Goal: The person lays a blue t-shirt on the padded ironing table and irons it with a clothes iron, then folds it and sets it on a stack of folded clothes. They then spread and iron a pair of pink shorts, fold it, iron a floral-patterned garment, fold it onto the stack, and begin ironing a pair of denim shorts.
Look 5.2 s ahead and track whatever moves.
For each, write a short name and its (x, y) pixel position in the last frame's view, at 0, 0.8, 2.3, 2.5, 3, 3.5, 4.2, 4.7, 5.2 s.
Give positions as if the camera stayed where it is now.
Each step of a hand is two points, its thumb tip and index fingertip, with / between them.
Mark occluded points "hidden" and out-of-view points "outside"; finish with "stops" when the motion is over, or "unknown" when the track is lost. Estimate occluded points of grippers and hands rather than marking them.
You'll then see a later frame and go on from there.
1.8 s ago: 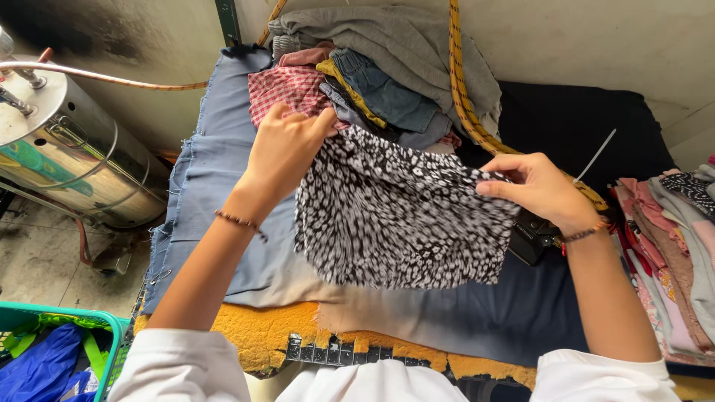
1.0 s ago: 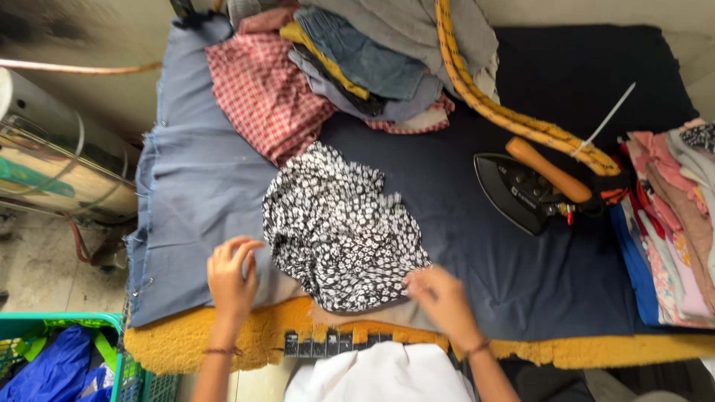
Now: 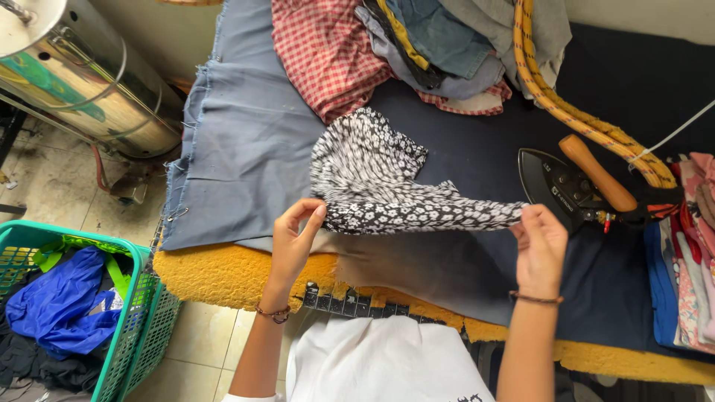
black and white floral shorts: (380, 188) (396, 161) (385, 202) (386, 199) (389, 204) (382, 190) (379, 188) (379, 189) (390, 196)
left hand: (323, 209)/(326, 207) (324, 106)/(301, 82) (343, 273)/(338, 249) (346, 265)/(337, 240) (339, 268)/(340, 250) (410, 275)/(429, 243) (424, 230)/(427, 211) (428, 229)/(436, 209) (390, 158)/(401, 142)
right hand: (524, 210)/(518, 212) (543, 128)/(562, 109) (478, 264)/(486, 243) (478, 255)/(491, 238) (484, 269)/(482, 252) (442, 177)/(448, 181) (446, 170)/(450, 169) (452, 168)/(456, 165) (453, 168)/(461, 163)

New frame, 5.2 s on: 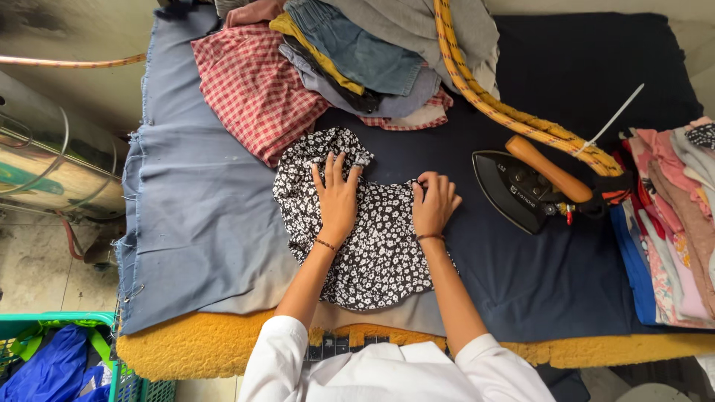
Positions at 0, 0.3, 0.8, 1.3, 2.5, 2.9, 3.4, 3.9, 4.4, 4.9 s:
black and white floral shorts: (360, 218) (348, 214) (352, 217) (355, 219) (348, 214) (360, 222) (360, 222) (360, 222) (357, 225) (286, 280)
black steam iron with wooden handle: (525, 188) (525, 188) (525, 188) (525, 188) (418, 248) (377, 291) (483, 199) (521, 193) stops
left hand: (350, 182)/(358, 165) (365, 238)/(375, 220) (362, 293)/(359, 244) (344, 298)/(344, 277) (339, 296)/(330, 289) (311, 300)/(309, 294) (292, 310)/(289, 303) (304, 294)/(300, 285) (323, 295)/(311, 287) (216, 259)/(201, 250)
right hand: (415, 180)/(421, 174) (412, 203)/(407, 186) (426, 254)/(429, 220) (455, 277)/(464, 282) (415, 241)/(434, 208) (372, 288)/(379, 278) (478, 179)/(495, 178) (507, 169)/(529, 160) (436, 271)/(426, 250) (339, 255)/(338, 250)

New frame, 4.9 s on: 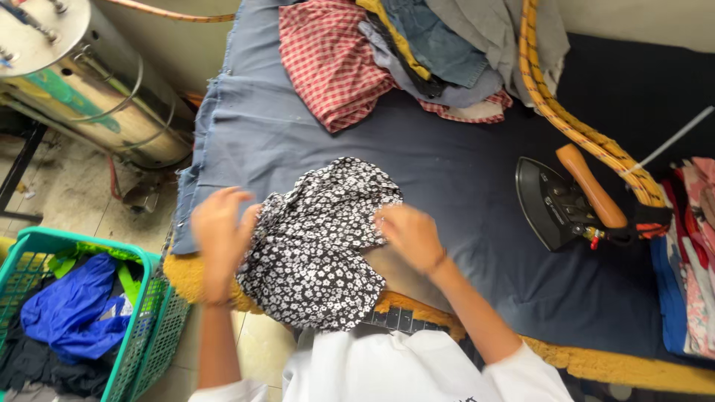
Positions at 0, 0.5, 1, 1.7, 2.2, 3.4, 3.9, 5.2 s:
black and white floral shorts: (318, 243) (319, 240) (325, 246) (346, 182) (346, 181) (351, 191) (353, 187) (356, 194)
left hand: (260, 209)/(249, 198) (297, 201)/(285, 193) (261, 232)/(247, 218) (392, 223)/(393, 213) (377, 239)/(367, 234) (366, 255)/(364, 248) (368, 258)/(369, 247) (380, 291)/(386, 265)
right hand: (376, 228)/(374, 223) (373, 161)/(378, 153) (450, 199)/(455, 188) (458, 230)/(464, 216) (381, 236)/(380, 216) (469, 226)/(462, 216) (467, 224)/(464, 214) (564, 194)/(594, 186)

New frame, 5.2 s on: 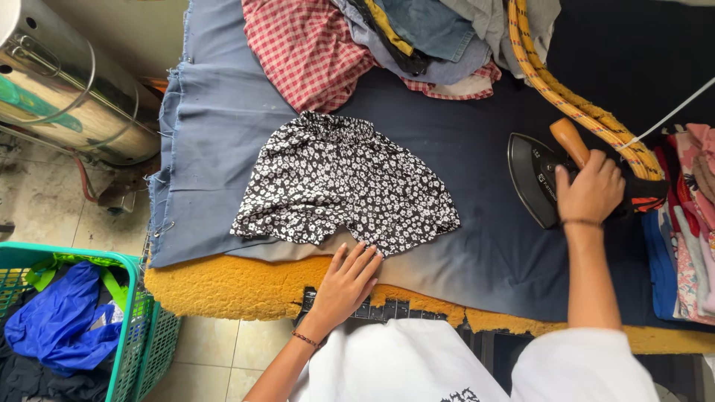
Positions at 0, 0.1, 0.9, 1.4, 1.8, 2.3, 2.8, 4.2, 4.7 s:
black and white floral shorts: (342, 184) (342, 184) (342, 184) (341, 191) (342, 188) (345, 188) (351, 187) (355, 184) (362, 186)
black steam iron with wooden handle: (550, 176) (553, 177) (419, 188) (417, 233) (420, 201) (434, 222) (457, 184) (537, 199) (542, 189)
left hand: (375, 279)/(379, 253) (376, 279)/(381, 256) (293, 226)/(273, 209) (242, 221)/(239, 220) (244, 219)/(240, 219) (240, 218)/(237, 217) (241, 218)/(237, 216) (284, 180)/(281, 162) (366, 134)/(353, 118)
right hand: (555, 166)/(585, 156) (551, 159)/(575, 157) (420, 186)/(431, 155) (434, 236)/(437, 229) (439, 190)/(438, 179) (448, 215)/(447, 212) (466, 178)/(466, 173) (527, 169)/(549, 175) (383, 272)/(391, 245)

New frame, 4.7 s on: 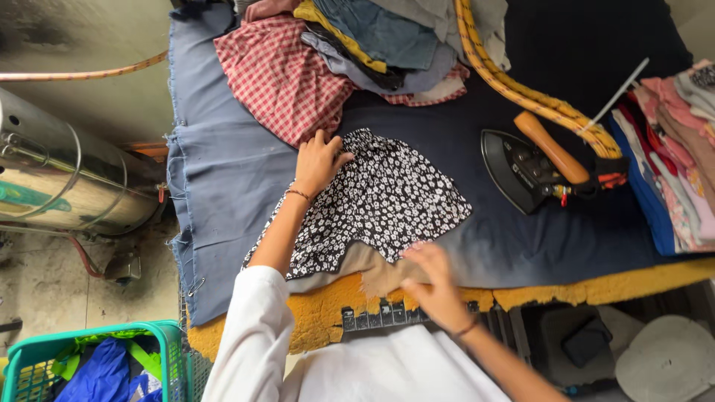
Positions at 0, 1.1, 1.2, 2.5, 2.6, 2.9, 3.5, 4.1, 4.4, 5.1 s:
black and white floral shorts: (366, 201) (348, 205) (347, 210) (355, 169) (351, 168) (365, 213) (369, 215) (366, 214) (367, 217) (369, 204)
left hand: (359, 152)/(344, 140) (280, 189)/(276, 175) (272, 199)/(262, 187) (321, 238)/(329, 218) (332, 248)/(346, 231) (380, 298)/(370, 275) (327, 167)/(320, 171) (309, 171)/(305, 160) (322, 242)/(341, 231) (329, 223)/(329, 218)
right hand: (407, 276)/(408, 249) (435, 198)/(441, 193) (440, 200)/(451, 200) (450, 144)/(441, 137) (443, 140)/(432, 133) (426, 180)/(415, 172) (360, 296)/(350, 279) (362, 315)/(349, 290) (395, 265)/(379, 252) (399, 231)/(396, 227)

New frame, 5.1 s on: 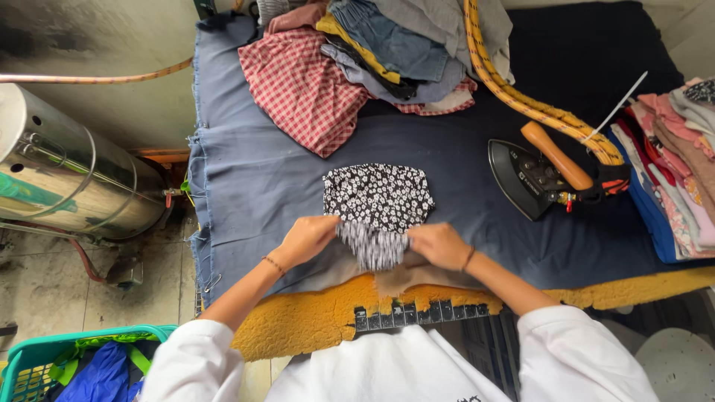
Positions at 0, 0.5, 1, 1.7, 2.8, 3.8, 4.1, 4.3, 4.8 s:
black and white floral shorts: (378, 210) (379, 172) (375, 184) stops
black steam iron with wooden handle: (536, 175) (536, 175) (536, 175) (536, 175) (387, 186) (503, 190) (512, 179) stops
left hand: (340, 226)/(340, 222) (353, 171)/(349, 165) (352, 195)/(356, 171) (295, 259)/(277, 232) (277, 234)/(263, 211) (246, 234)/(244, 219) (309, 216)/(313, 202) (376, 187)/(381, 172) (342, 164)/(327, 136)
right hand: (408, 236)/(405, 233) (405, 167)/(406, 157) (406, 192)/(399, 175) (539, 160)/(565, 151) (373, 178)/(379, 170) (496, 180)/(509, 170) (492, 164)/(516, 135) (400, 219)/(399, 187) (426, 199)/(431, 187)

